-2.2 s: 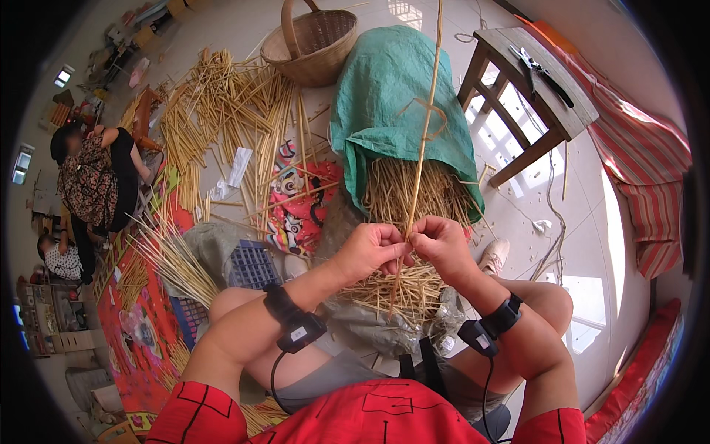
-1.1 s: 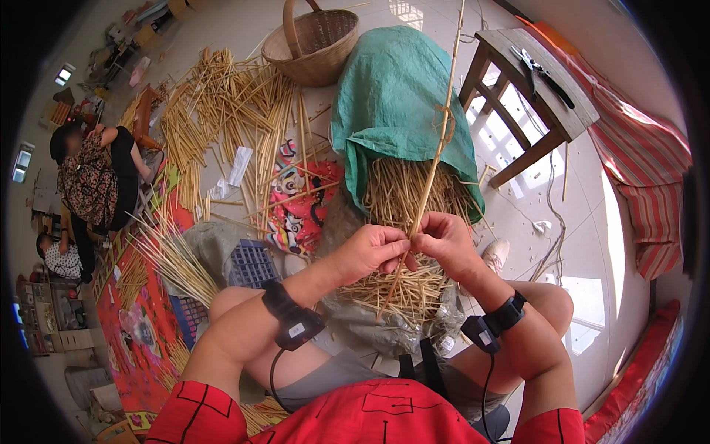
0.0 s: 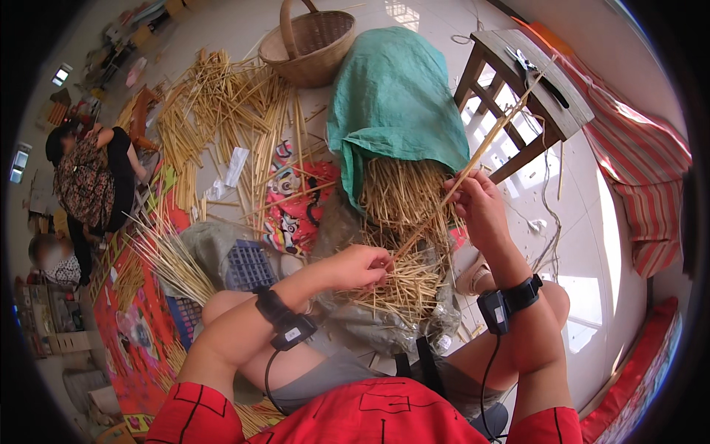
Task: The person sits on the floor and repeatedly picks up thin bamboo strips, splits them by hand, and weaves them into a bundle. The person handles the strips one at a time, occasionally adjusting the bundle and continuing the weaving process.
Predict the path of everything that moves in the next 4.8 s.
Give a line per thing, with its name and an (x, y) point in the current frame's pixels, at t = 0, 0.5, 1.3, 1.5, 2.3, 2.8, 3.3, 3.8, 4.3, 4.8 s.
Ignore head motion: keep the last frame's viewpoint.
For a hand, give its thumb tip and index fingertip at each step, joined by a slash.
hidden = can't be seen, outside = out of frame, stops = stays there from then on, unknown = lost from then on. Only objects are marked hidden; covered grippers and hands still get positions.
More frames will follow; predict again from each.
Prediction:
long straw stalk: (453, 191) (446, 189) (357, 151) (386, 160) (431, 168) (436, 173) (443, 176) (440, 173) (436, 174) (430, 179)
left hand: (387, 273)/(388, 271) (393, 250)/(392, 254) (353, 191)/(352, 194) (374, 213)/(373, 216) (399, 236)/(396, 242) (399, 237)/(393, 243) (400, 239)/(394, 244) (401, 240)/(399, 247) stops
right hand: (464, 176)/(460, 177) (459, 177)/(454, 178) (432, 260)/(432, 256) (399, 242)/(399, 233) (403, 226)/(403, 229) (403, 227)/(403, 230) (404, 228)/(402, 230) stops

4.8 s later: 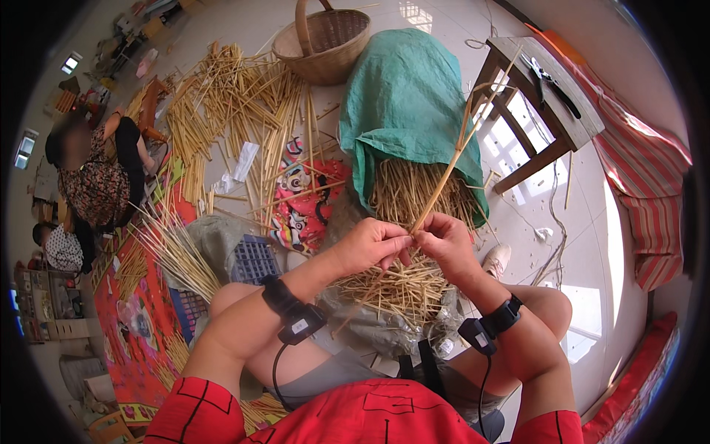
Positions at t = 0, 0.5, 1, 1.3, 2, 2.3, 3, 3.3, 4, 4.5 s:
long straw stalk: (443, 183) (443, 186) (453, 187) (471, 190) (312, 122) (350, 150) (412, 178) (409, 205) (423, 219) (419, 223)
left hand: (409, 242)/(412, 252) (409, 240)/(411, 255) (411, 245)/(416, 259) (401, 248)/(402, 255) (316, 164)/(317, 167) (346, 181)/(342, 183) (400, 214)/(403, 200) (401, 221)/(404, 222) (412, 236)/(408, 237) (409, 238)/(403, 237)
right hand: (417, 235)/(416, 234) (417, 236)/(415, 235) (427, 224)/(425, 224) (487, 178)/(483, 178) (474, 216)/(473, 214) (440, 248)/(440, 241) (397, 247)/(397, 251) (415, 223)/(413, 222) (421, 224)/(419, 229) (419, 227)/(417, 231)

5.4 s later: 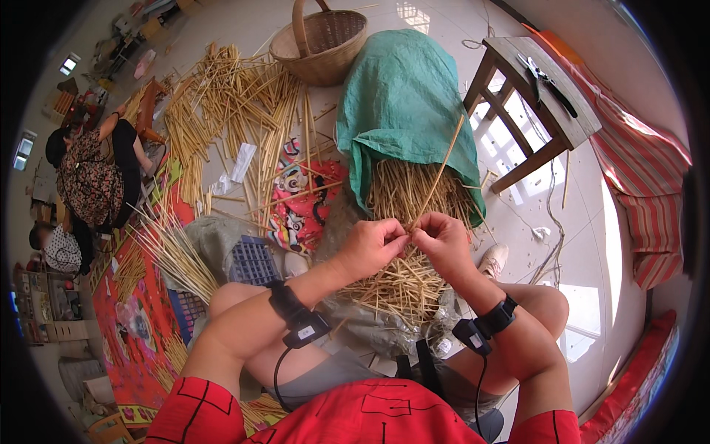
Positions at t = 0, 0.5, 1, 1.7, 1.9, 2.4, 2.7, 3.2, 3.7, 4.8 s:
long straw stalk: (416, 222) (418, 222) (418, 222) (416, 225) (432, 219) (361, 202) (346, 179) (315, 172) (319, 129) (188, 289)
left hand: (406, 239)/(402, 242) (405, 240)/(405, 243) (406, 238)/(407, 242) (406, 239)/(409, 251) (408, 246)/(411, 256) (370, 191)/(372, 195) (347, 166)/(356, 170) (302, 139)/(312, 140) (327, 158)/(339, 158) (198, 307)/(195, 308)
right hand: (415, 231)/(414, 234) (415, 231)/(415, 233) (415, 234)/(415, 234) (418, 232)/(416, 233) (454, 197)/(453, 197) (452, 237)/(450, 233) (405, 276)/(401, 264) (385, 291)/(389, 291) (401, 237)/(404, 240) (419, 247)/(422, 243)

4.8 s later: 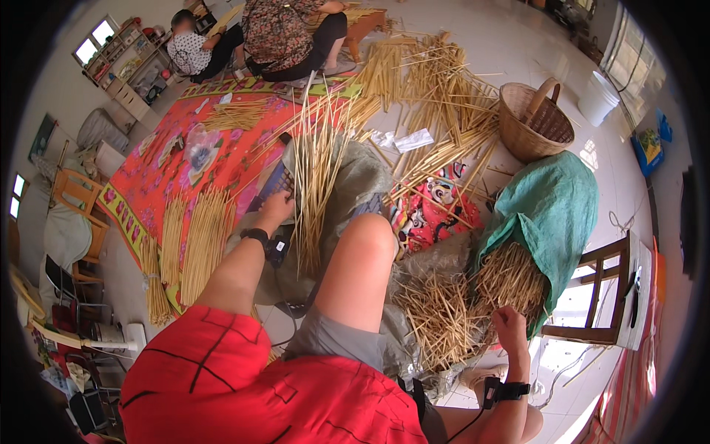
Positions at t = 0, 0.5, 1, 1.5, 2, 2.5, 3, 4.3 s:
long straw stalk: hidden hidden hidden hidden hidden (490, 303) (494, 309) (519, 235)
left hand: (290, 197)/(285, 195) (433, 177)/(435, 172) (458, 288)/(457, 282) (471, 279)/(470, 273) (471, 274)/(472, 267) (487, 288)/(479, 292) (503, 294)/(498, 304) (520, 302)/(526, 297)
right hand: (496, 316)/(498, 315) (494, 320)/(497, 321) (505, 322)/(503, 324) (491, 302)/(490, 298) (490, 310)/(493, 311) (445, 354)/(446, 350) (489, 330)/(468, 347) (570, 315)/(563, 303)

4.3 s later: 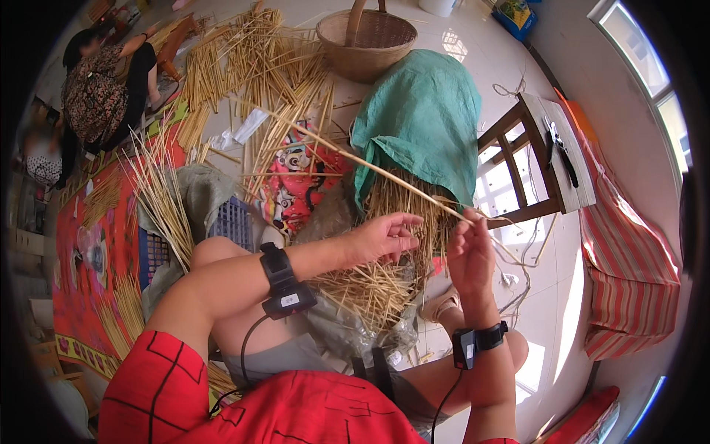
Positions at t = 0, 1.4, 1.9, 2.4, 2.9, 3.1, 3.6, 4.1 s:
long straw stalk: (372, 168) (382, 162) (413, 151) (409, 148) (398, 167) (394, 166) (392, 165) (397, 167)
left hand: (413, 238)/(420, 226) (390, 194)/(379, 205) (403, 210)/(387, 216) (402, 202)/(392, 212) (397, 200)/(392, 213) (394, 198)/(392, 211) (392, 193)/(398, 210) (392, 192)/(405, 210)
right hand: (486, 220)/(468, 212) (384, 266)/(382, 268) (386, 272)/(379, 276) (387, 270)/(382, 278) (377, 275)/(375, 279) (378, 275)/(375, 280) (379, 277)/(376, 282) (377, 290)/(382, 290)

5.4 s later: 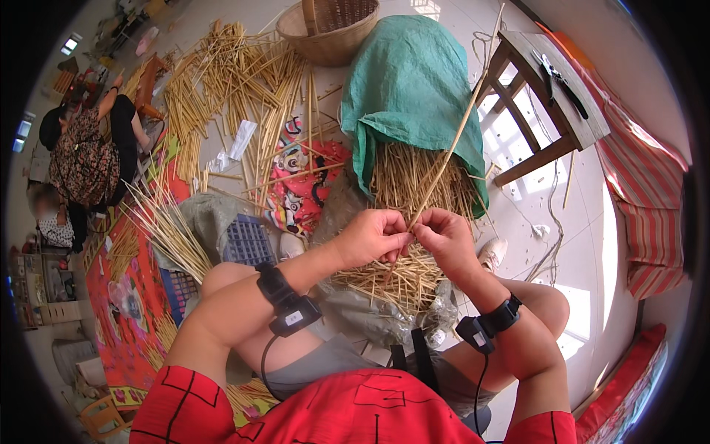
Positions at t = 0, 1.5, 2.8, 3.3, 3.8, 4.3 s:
long straw stalk: (455, 144) (446, 144) (439, 145) (429, 144) (427, 145) (414, 144)
left hand: (410, 235)/(403, 241) (410, 236)/(405, 243) (412, 243)/(417, 251) (411, 238)/(417, 249) (409, 230)/(419, 239) (394, 213)/(398, 221)

